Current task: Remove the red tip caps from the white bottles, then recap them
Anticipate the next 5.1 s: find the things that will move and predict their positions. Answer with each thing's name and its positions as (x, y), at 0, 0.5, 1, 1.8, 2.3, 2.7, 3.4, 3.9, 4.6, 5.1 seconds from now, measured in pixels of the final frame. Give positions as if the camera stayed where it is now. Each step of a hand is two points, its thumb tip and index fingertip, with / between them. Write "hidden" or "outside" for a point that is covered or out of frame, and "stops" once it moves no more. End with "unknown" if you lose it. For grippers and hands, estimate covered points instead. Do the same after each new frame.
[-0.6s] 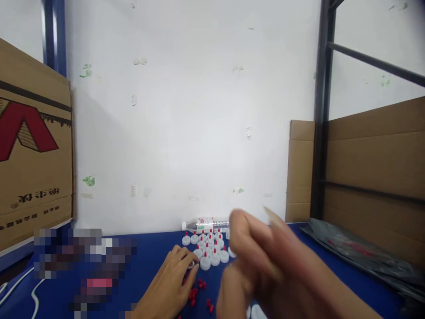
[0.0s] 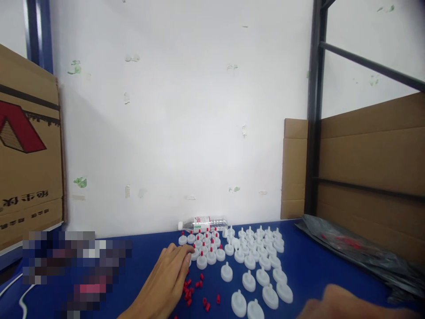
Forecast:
white plastic nozzle lid: (220, 254) (220, 254) (221, 254) (203, 258) (207, 234) (227, 249) hidden hidden hidden hidden
white plastic nozzle lid: (211, 258) (211, 258) (211, 258) (211, 258) (211, 258) (211, 258) (211, 258) (200, 257) (202, 247) (212, 251)
small red tip cap: (220, 247) (220, 247) (221, 246) (188, 259) hidden hidden hidden hidden hidden hidden
small red tip cap: (211, 250) (211, 250) (211, 250) (211, 250) (211, 250) (211, 250) (211, 250) (190, 260) hidden hidden
left hand: (190, 256)/(198, 255) (190, 256)/(196, 253) (187, 257)/(194, 257) (193, 258)/(191, 273) (193, 250)/(184, 278) (194, 273)/(199, 279) (192, 262)/(196, 267) (198, 262)/(192, 271) (193, 257)/(194, 276) (195, 272)/(196, 279)

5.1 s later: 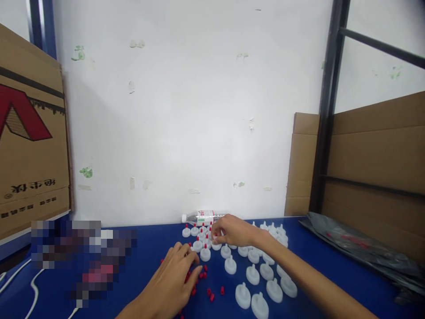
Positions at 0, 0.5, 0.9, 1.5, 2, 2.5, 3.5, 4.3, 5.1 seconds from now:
white plastic nozzle lid: (205, 254) (204, 254) (204, 246) (202, 246) (212, 244) (204, 261) stops
white plastic nozzle lid: hidden hidden hidden hidden hidden (212, 242) (199, 247) (216, 217) (221, 265)
small red tip cap: (205, 246) (204, 246) (194, 250) hidden hidden hidden hidden hidden hidden
left hand: (199, 264)/(200, 270) (194, 250)/(196, 261) (199, 251)/(197, 258) (196, 243)/(191, 264) (194, 256)/(195, 263) (186, 249)/(194, 244) (195, 245)/(193, 257) (189, 249)/(190, 264) (188, 256)/(193, 259)
right hand: (214, 246)/(213, 241) (206, 253)/(206, 246) (204, 252)/(197, 252) (200, 247)/(193, 245) (204, 257)/(205, 249) (204, 247)/(205, 247) (198, 255)/(196, 254) (208, 220)/(209, 221) (221, 236)/(221, 235)

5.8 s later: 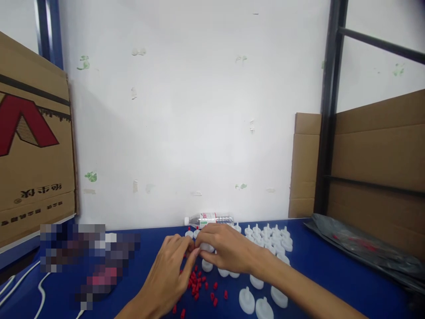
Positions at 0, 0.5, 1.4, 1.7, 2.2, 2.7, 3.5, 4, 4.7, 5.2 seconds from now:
white plastic nozzle lid: (207, 247) (210, 233) (219, 243) (219, 243) hidden hidden hidden hidden hidden hidden
white plastic nozzle lid: hidden hidden (226, 237) (217, 226) (201, 247) (211, 225) (226, 228) hidden hidden hidden
white plastic nozzle lid: hidden hidden hidden hidden hidden hidden hidden (224, 221) (203, 249) (228, 216)
left hand: (197, 249)/(195, 258) (191, 235)/(188, 257) (193, 248)/(193, 261) (193, 244)/(195, 247) (193, 240)/(196, 253) (190, 232)/(183, 258) (191, 257)/(194, 259) (190, 247)/(194, 251) (197, 249)/(196, 261) (191, 240)/(184, 260)
right hand: (201, 253)/(199, 253) (205, 239)/(202, 239) (224, 231)/(224, 237) (212, 229)/(203, 217) (194, 252)/(187, 233) (203, 237)/(198, 232) (219, 222)/(224, 231) (215, 223)/(216, 218) (200, 257)/(198, 254) (219, 216)/(220, 215)

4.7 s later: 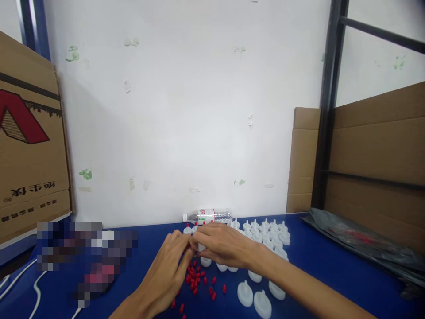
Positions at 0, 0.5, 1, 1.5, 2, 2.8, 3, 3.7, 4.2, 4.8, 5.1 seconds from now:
white plastic nozzle lid: (201, 245) (227, 212) (227, 223) hidden hidden hidden hidden hidden hidden hidden hidden
white plastic nozzle lid: hidden hidden hidden hidden hidden hidden (217, 227) (201, 247) (221, 227) hidden hidden
left hand: (195, 245)/(195, 257) (189, 236)/(182, 257) (186, 244)/(190, 248) (184, 248)/(189, 249) (184, 248)/(190, 247) (185, 247)/(189, 245) (183, 240)/(187, 240) (196, 238)/(194, 257) (186, 241)/(187, 250) (185, 250)/(191, 248) (188, 250)/(193, 251)
right hand: (199, 253)/(196, 251) (217, 212)/(218, 211) (217, 221)/(218, 224) (217, 237)/(212, 234) (219, 235)/(212, 236) (210, 232)/(212, 239) (207, 228)/(212, 233) (201, 252)/(202, 256) (214, 227)/(210, 229) (214, 229)/(207, 227) (222, 231)/(212, 232)

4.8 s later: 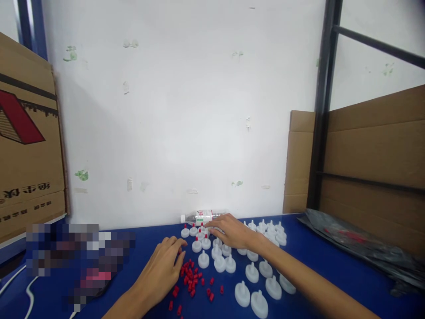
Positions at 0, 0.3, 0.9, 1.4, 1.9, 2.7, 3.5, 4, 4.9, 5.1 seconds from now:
white plastic nozzle lid: hidden hidden (216, 237) (215, 236) (214, 240) (211, 236) (199, 252) (212, 228) hidden hidden
left hand: (182, 251)/(189, 249) (185, 251)/(191, 252) (186, 253)/(192, 255) (186, 253)/(193, 256) (187, 253)/(192, 260) (187, 252)/(192, 259) (193, 250)/(194, 255) (181, 229)/(173, 250) (174, 253)/(180, 255) (176, 249)/(179, 255)
right hand: (212, 230)/(205, 228) (219, 232)/(209, 233) (218, 237)/(214, 233) (216, 236)/(214, 236) (218, 236)/(216, 241) (219, 232)/(211, 235) (197, 263)/(193, 254) (205, 233)/(204, 231) (195, 248)/(191, 248) (193, 249)/(188, 251)

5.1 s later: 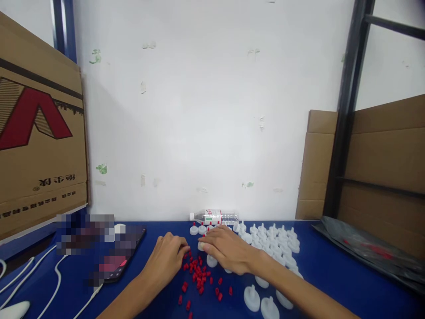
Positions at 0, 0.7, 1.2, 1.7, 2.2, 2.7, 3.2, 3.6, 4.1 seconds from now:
white plastic nozzle lid: (203, 245) (211, 240) (204, 249) stops
white plastic nozzle lid: hidden hidden (208, 236) (209, 237) (199, 245) (207, 239) (208, 236) (224, 203) hidden
left hand: (186, 244)/(189, 250) (193, 230)/(189, 252) (184, 245)/(187, 252) (183, 237)/(189, 243) (197, 244)/(202, 231) (198, 242)/(203, 241) (202, 231)/(195, 253) (183, 236)/(179, 248) (182, 241)/(186, 243)
right hand: (203, 247)/(198, 247) (205, 244)/(202, 243) (210, 231)/(211, 241) (209, 239)/(203, 241) (199, 263)/(191, 241) (207, 249)/(201, 233) (209, 241)/(204, 236) (221, 207)/(219, 202) (200, 233)/(203, 228)

